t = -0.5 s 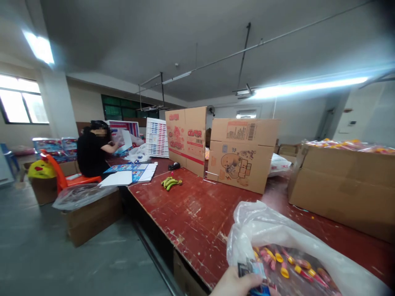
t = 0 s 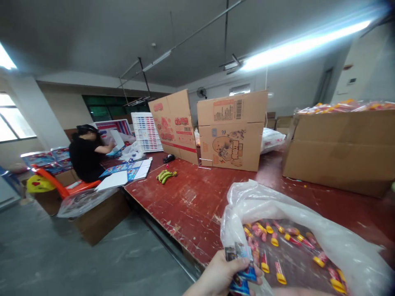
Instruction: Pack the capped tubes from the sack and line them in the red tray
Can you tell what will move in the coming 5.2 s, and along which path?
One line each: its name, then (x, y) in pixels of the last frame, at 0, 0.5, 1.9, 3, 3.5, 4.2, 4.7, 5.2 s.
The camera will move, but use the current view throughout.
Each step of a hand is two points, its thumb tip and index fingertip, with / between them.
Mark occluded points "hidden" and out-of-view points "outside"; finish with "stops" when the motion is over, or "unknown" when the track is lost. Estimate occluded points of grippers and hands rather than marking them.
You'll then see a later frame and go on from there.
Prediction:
stack of blue printed sleeves: (241, 267) (262, 235) (299, 257) (307, 268) (308, 265) (310, 262) (288, 247) (299, 254)
yellow-capped pink tube: hidden hidden (315, 259) outside hidden hidden hidden hidden
left hand: (246, 258)/(249, 263) (277, 233)/(278, 239) (318, 251)/(323, 264) (319, 271)/(325, 266) unknown

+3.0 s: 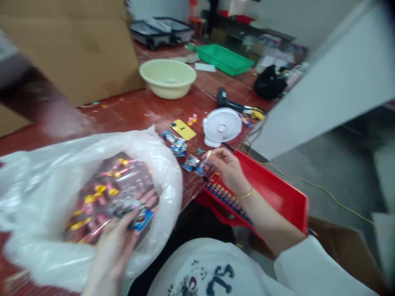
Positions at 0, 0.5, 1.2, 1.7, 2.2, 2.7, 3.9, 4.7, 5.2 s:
stack of blue printed sleeves: (135, 216) (133, 214) (132, 211) (109, 226) (121, 219) (128, 219) (127, 223) (131, 222) (132, 221)
yellow-capped pink tube: (203, 163) (278, 230) hidden hidden hidden hidden hidden hidden hidden
yellow-capped pink tube: hidden hidden hidden hidden (96, 200) (109, 198) (126, 201) (123, 206) (127, 205)
right hand: (211, 161)/(213, 160) (285, 215)/(285, 221) (233, 186)/(231, 182) (123, 183)/(130, 184) (137, 182)/(136, 177) (127, 185)/(132, 184) (137, 217)/(136, 187) (133, 198)/(143, 190) (140, 187)/(148, 185)

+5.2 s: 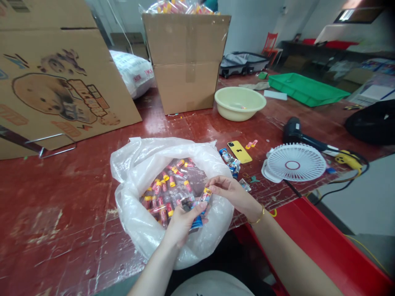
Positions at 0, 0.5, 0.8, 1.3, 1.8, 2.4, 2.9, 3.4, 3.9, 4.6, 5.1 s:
stack of blue printed sleeves: (193, 213) (194, 213) (195, 213) (197, 216) (197, 216) (202, 234) (201, 232) (200, 229) (175, 207) (184, 208) (191, 205)
yellow-capped pink tube: (204, 200) (205, 201) (205, 201) (208, 199) (209, 200) (309, 205) outside outside hidden hidden hidden
yellow-capped pink tube: hidden hidden hidden hidden hidden hidden hidden hidden (188, 189) (194, 188) (208, 178)
left hand: (207, 203)/(206, 203) (209, 204)/(207, 206) (209, 204)/(207, 204) (208, 199)/(212, 202) (209, 200)/(212, 202) (218, 234)/(212, 220) unknown
right hand: (211, 189)/(212, 190) (211, 190)/(214, 191) (210, 192)/(212, 189) (203, 217)/(208, 190) (204, 216)/(208, 189) (297, 198)/(295, 199) outside (346, 274)/(347, 268) (183, 189)/(186, 182) (194, 192)/(196, 182) (205, 178)/(210, 177)

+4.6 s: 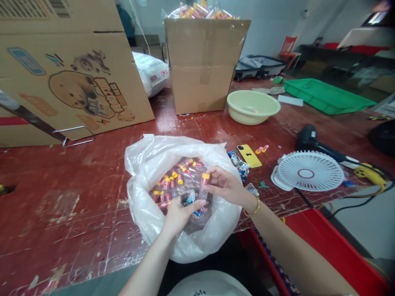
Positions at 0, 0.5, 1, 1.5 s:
yellow-capped pink tube: (204, 185) (219, 178) (217, 172) (211, 188)
left hand: (206, 200)/(203, 200) (209, 196)/(208, 191) (209, 202)/(206, 200) (209, 196)/(210, 196)
right hand: (205, 190)/(207, 180) (215, 177)/(220, 177) (215, 177)/(221, 171) (208, 185)/(214, 181)

